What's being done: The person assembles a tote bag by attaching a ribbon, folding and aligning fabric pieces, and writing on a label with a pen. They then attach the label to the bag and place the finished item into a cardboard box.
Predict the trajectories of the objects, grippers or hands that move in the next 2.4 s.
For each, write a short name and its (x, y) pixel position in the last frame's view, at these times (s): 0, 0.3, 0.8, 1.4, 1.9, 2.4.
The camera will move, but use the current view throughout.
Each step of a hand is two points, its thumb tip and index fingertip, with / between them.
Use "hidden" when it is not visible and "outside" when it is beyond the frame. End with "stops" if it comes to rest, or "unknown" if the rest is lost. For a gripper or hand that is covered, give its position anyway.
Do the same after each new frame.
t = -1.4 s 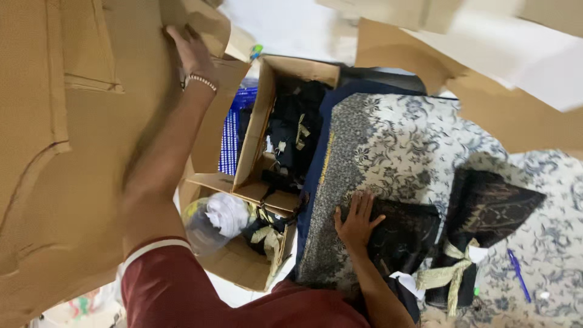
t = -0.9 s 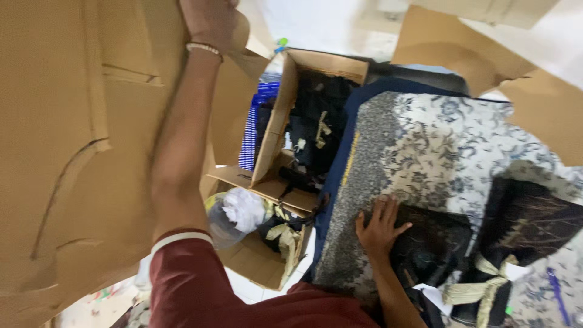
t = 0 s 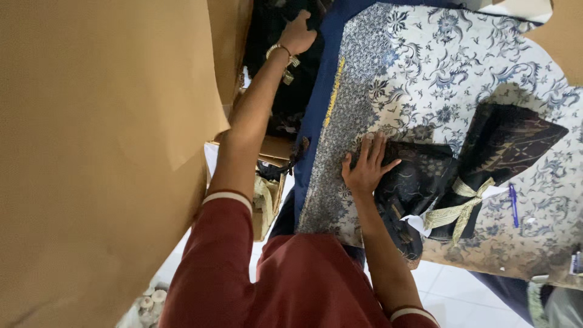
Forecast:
left hand: (308, 34)/(306, 13) (329, 16)/outside (326, 82)/(323, 83) (405, 9)/(381, 30) unknown
right hand: (349, 152)/(366, 134) (346, 159)/(363, 142) (349, 168)/(368, 152) (347, 169)/(366, 151) (346, 172)/(368, 156) (349, 147)/(373, 126)

